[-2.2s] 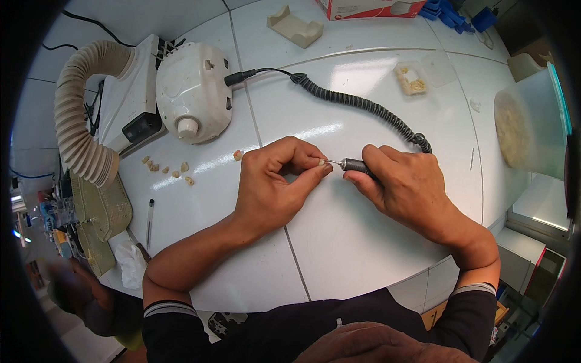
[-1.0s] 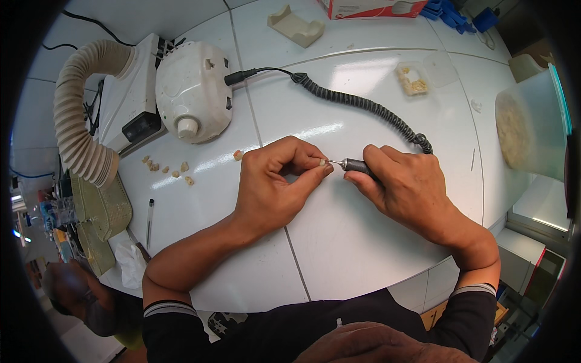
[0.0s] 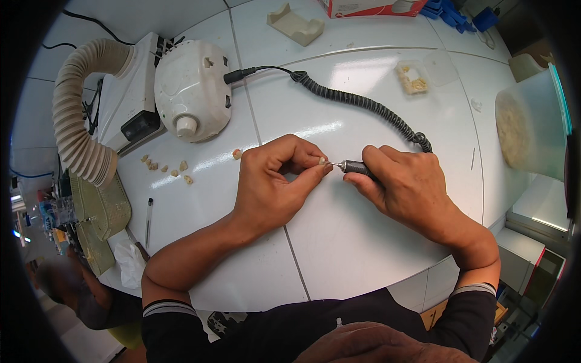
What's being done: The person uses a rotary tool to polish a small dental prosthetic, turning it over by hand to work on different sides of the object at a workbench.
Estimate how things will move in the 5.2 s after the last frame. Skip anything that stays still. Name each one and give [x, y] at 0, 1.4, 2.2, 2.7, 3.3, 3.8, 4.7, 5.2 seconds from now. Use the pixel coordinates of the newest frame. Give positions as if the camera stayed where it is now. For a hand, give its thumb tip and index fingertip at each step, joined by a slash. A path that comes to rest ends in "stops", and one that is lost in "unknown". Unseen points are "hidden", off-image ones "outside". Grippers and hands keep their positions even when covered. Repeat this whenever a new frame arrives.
dark rotary tool handpiece with coiled cord: [365, 169] [366, 169] [366, 167] [366, 167] [366, 169] [374, 160] [370, 160] [369, 161]
left hand: [324, 168]/[316, 172] [325, 168]/[317, 170] [325, 166]/[316, 171] [325, 168]/[317, 170] [324, 168]/[317, 169] [322, 159]/[319, 148] [321, 163]/[324, 151] [324, 163]/[325, 154]
right hand: [348, 180]/[379, 173] [348, 179]/[379, 172] [348, 178]/[379, 171] [349, 177]/[380, 171] [349, 179]/[380, 171] [357, 169]/[386, 163] [353, 171]/[381, 162] [351, 171]/[382, 163]

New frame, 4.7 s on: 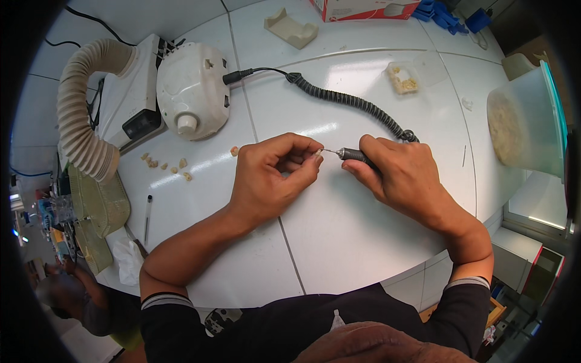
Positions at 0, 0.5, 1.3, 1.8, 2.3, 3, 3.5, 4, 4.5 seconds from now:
dark rotary tool handpiece with coiled cord: [362, 157] [361, 158] [360, 160] [360, 160] [360, 160] [360, 161] [363, 150] [357, 146] [365, 142]
right hand: [345, 167]/[373, 159] [344, 168]/[374, 161] [344, 169]/[374, 163] [344, 170]/[374, 163] [344, 170]/[374, 163] [345, 171]/[374, 162] [347, 159]/[375, 157] [343, 155]/[367, 151] [348, 149]/[371, 149]

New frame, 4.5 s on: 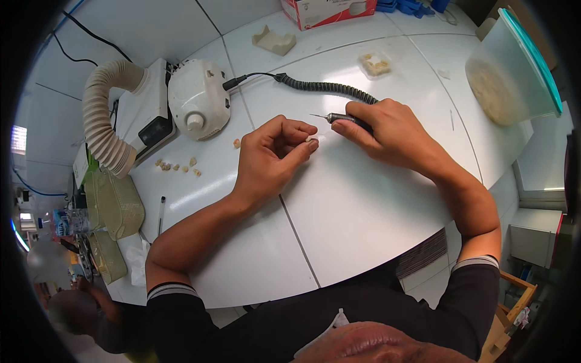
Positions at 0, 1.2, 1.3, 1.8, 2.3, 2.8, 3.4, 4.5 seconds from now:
dark rotary tool handpiece with coiled cord: [350, 121] [355, 143] stops
right hand: [335, 126]/[359, 129] [339, 155]/[370, 144] stops

